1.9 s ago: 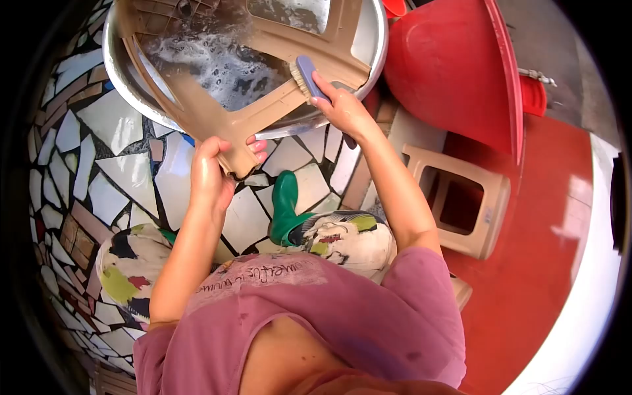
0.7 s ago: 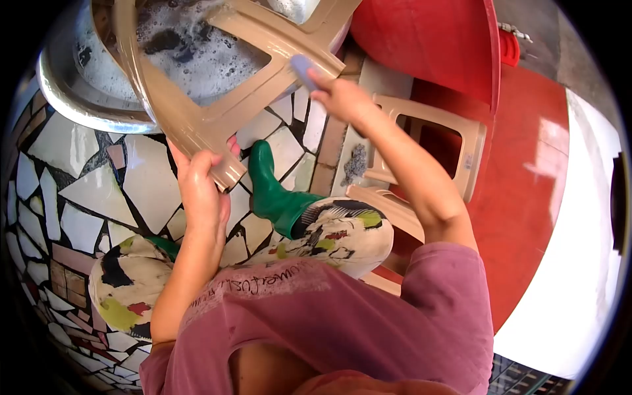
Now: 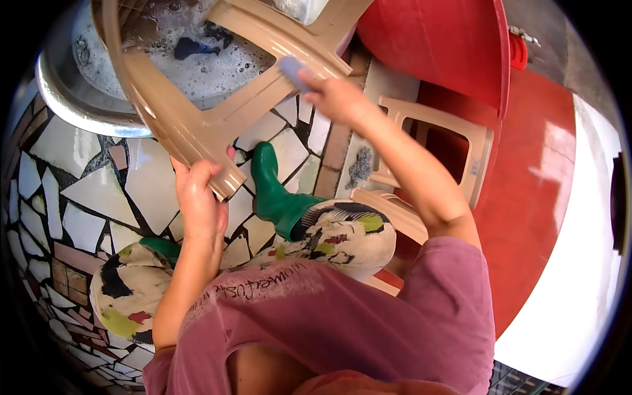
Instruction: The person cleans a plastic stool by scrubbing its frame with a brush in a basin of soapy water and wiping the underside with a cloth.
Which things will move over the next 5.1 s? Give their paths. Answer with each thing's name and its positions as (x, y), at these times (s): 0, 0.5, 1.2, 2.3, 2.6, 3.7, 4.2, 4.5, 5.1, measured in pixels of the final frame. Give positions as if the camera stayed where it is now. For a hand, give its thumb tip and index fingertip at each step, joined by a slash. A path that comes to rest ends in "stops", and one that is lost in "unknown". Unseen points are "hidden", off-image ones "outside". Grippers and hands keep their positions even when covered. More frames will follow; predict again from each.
tan plastic stool: (212, 64) (213, 75) (217, 76) (184, 48) (180, 73) (197, 90) (194, 112) (199, 112) (205, 102)
purple scrub brush: (302, 81) (207, 128) (240, 133) (229, 99) (186, 92) (248, 161) (261, 197) (251, 202) (246, 173)
left hand: (211, 162)/(192, 126) (216, 172)/(198, 134) (221, 170)/(212, 137) (218, 151)/(221, 123) (218, 158)/(232, 140) (208, 168)/(231, 145) (185, 169)/(246, 140) (180, 175)/(245, 144) (187, 169)/(237, 142)
right hand: (303, 98)/(299, 74) (224, 143)/(208, 114) (243, 145)/(226, 119) (217, 105)/(199, 92) (162, 94)/(162, 78) (229, 167)/(229, 142) (250, 199)/(250, 164) (243, 212)/(240, 177) (227, 177)/(227, 147)

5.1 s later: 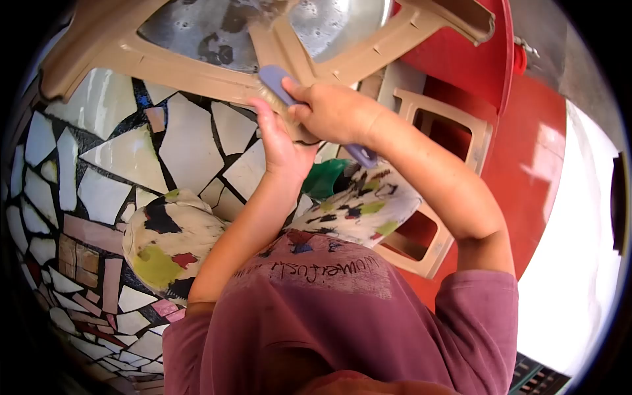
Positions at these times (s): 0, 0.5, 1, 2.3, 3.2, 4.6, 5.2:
tan plastic stool: (276, 41) (262, 29) (268, 25) (274, 7) (278, 8) (286, 25) (295, 30)
purple scrub brush: (311, 111) (258, 81) (310, 83) (198, 39) (198, 25) (328, 76) (367, 118)
left hand: (248, 100)/(297, 85) (278, 125)/(286, 88) (280, 118)/(293, 86) (283, 110)/(291, 74) (278, 102)/(291, 70) (290, 107)/(292, 71) (270, 78)/(309, 69)
right hand: (296, 109)/(290, 87) (257, 94)/(237, 71) (294, 93)/(271, 71) (185, 51)/(173, 23) (182, 34)/(172, 10) (305, 74)/(292, 55) (356, 122)/(341, 102)

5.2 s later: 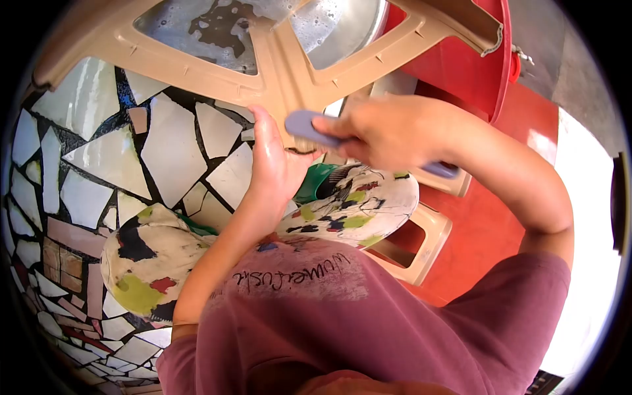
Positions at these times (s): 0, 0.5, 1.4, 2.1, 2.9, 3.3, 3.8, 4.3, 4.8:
tan plastic stool: (276, 49) (292, 24) (354, 8) (331, 4) (345, 18) (346, 10) outside outside outside
purple scrub brush: (355, 141) (365, 78) (427, 68) (363, 60) (415, 93) (388, 69) (328, 25) (313, 19) (347, 20)
left hand: (251, 102)/(292, 91) (318, 113)/(310, 91) (317, 125)/(281, 74) (301, 110)/(271, 70) (299, 84)/(272, 44) (281, 83)/(252, 47) (276, 66)/(239, 34) (275, 78)/(239, 39) (317, 73)/(300, 5)
right hand: (344, 146)/(326, 125) (369, 91)/(362, 66) (424, 80)/(420, 56) (365, 73)/(360, 53) (417, 107)/(409, 87) (393, 81)/(382, 66) (321, 27)/(317, 18) (308, 21)/(309, 17) (350, 29)/(342, 17)

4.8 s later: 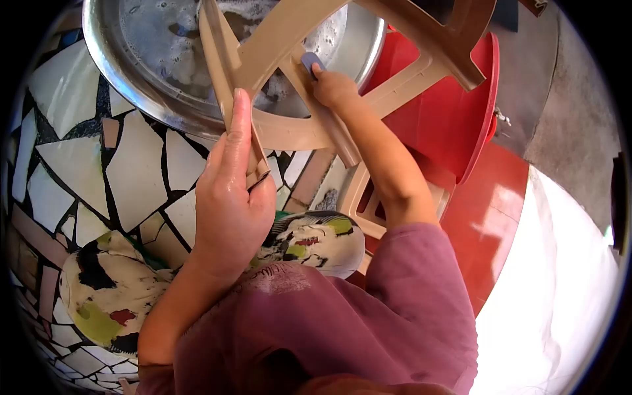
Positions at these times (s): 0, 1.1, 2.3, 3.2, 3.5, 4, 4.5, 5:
tan plastic stool: (316, 59) (397, 79) (330, 80) (316, 79) (309, 72) (314, 73) (314, 79) (315, 79)
purple scrub brush: (320, 77) (428, 124) (339, 143) (358, 129) (317, 135) (354, 112) (312, 134) (358, 126)
left hand: (251, 163)/(245, 95) (247, 113)/(267, 28) (318, 141)/(315, 142) (295, 141)/(267, 120) (293, 136)/(256, 115) (293, 137)/(284, 120) (292, 140)/(256, 117) (292, 138)/(257, 114)
right hand: (320, 88)/(317, 73) (421, 133)/(430, 114) (339, 161)/(337, 135) (347, 141)/(345, 123) (323, 153)/(317, 131) (349, 118)/(345, 102) (325, 146)/(320, 125) (358, 136)/(354, 118)

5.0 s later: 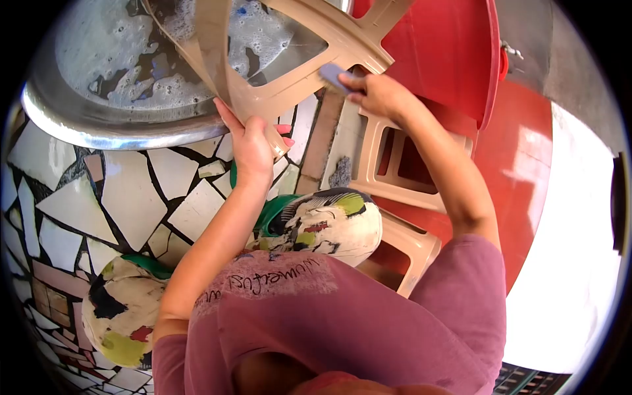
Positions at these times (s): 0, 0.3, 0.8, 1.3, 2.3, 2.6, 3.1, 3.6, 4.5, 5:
tan plastic stool: (272, 47) (270, 47) (266, 46) (250, 53) (274, 74) (273, 75) (271, 75) (276, 70) (267, 61) (257, 60)
purple scrub brush: (346, 86) (337, 84) (350, 62) (324, 56) (339, 61) (339, 61) (339, 60) (341, 59) (339, 58) (324, 64)
left hand: (260, 117)/(224, 103) (262, 117)/(224, 104) (259, 111)/(258, 99) (301, 79)/(294, 76) (308, 70)/(296, 68) (307, 68)/(296, 66) (307, 66)/(296, 65) (267, 41)/(263, 47) (280, 94)/(261, 98) (251, 124)/(266, 103)
right hand: (348, 96)/(340, 78) (335, 99)/(333, 80) (340, 67)/(361, 47) (313, 64)/(322, 57) (323, 65)/(332, 59) (322, 64)/(334, 57) (320, 64)/(334, 55) (322, 64)/(334, 55) (321, 64)/(333, 54) (326, 78)/(328, 57)

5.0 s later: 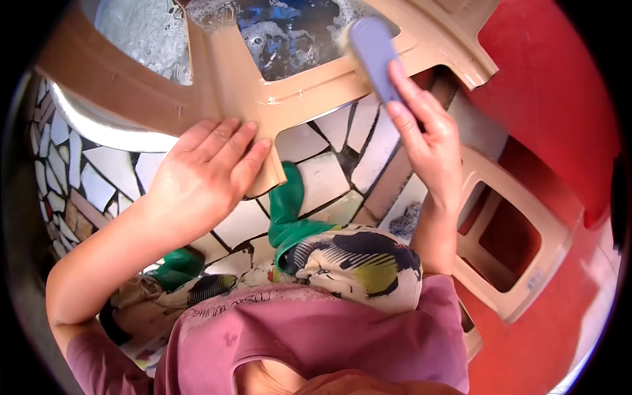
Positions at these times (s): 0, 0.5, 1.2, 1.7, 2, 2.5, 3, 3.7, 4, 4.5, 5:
tan plastic stool: (252, 64) (277, 42) (297, 31) (302, 14) (303, 11) (299, 1) outside (295, 12) (298, 7) (315, 19) (316, 18)
purple scrub brush: (387, 79) (329, 91) (335, 91) (402, 56) (370, 61) (414, 40) (399, 49) (307, 70) (327, 76) (316, 94) (324, 71)
left hand: (229, 171)/(259, 139) (269, 127)/(275, 115) (290, 128)/(290, 122) (294, 128)/(298, 118) (294, 130)/(297, 122) (284, 134)/(288, 124) (153, 79)/(152, 74) (260, 34)/(274, 52) (255, 30)/(266, 25) (267, 27)/(271, 24) (273, 25)/(279, 20)
right hand: (387, 105)/(397, 67) (331, 99)/(333, 84) (343, 104)/(344, 97) (400, 67)/(405, 80) (378, 78)/(383, 78) (410, 47)/(416, 56) (403, 55)/(401, 42) (299, 57)/(303, 45) (315, 70)/(326, 49) (294, 85)/(310, 83) (303, 59)/(315, 49)

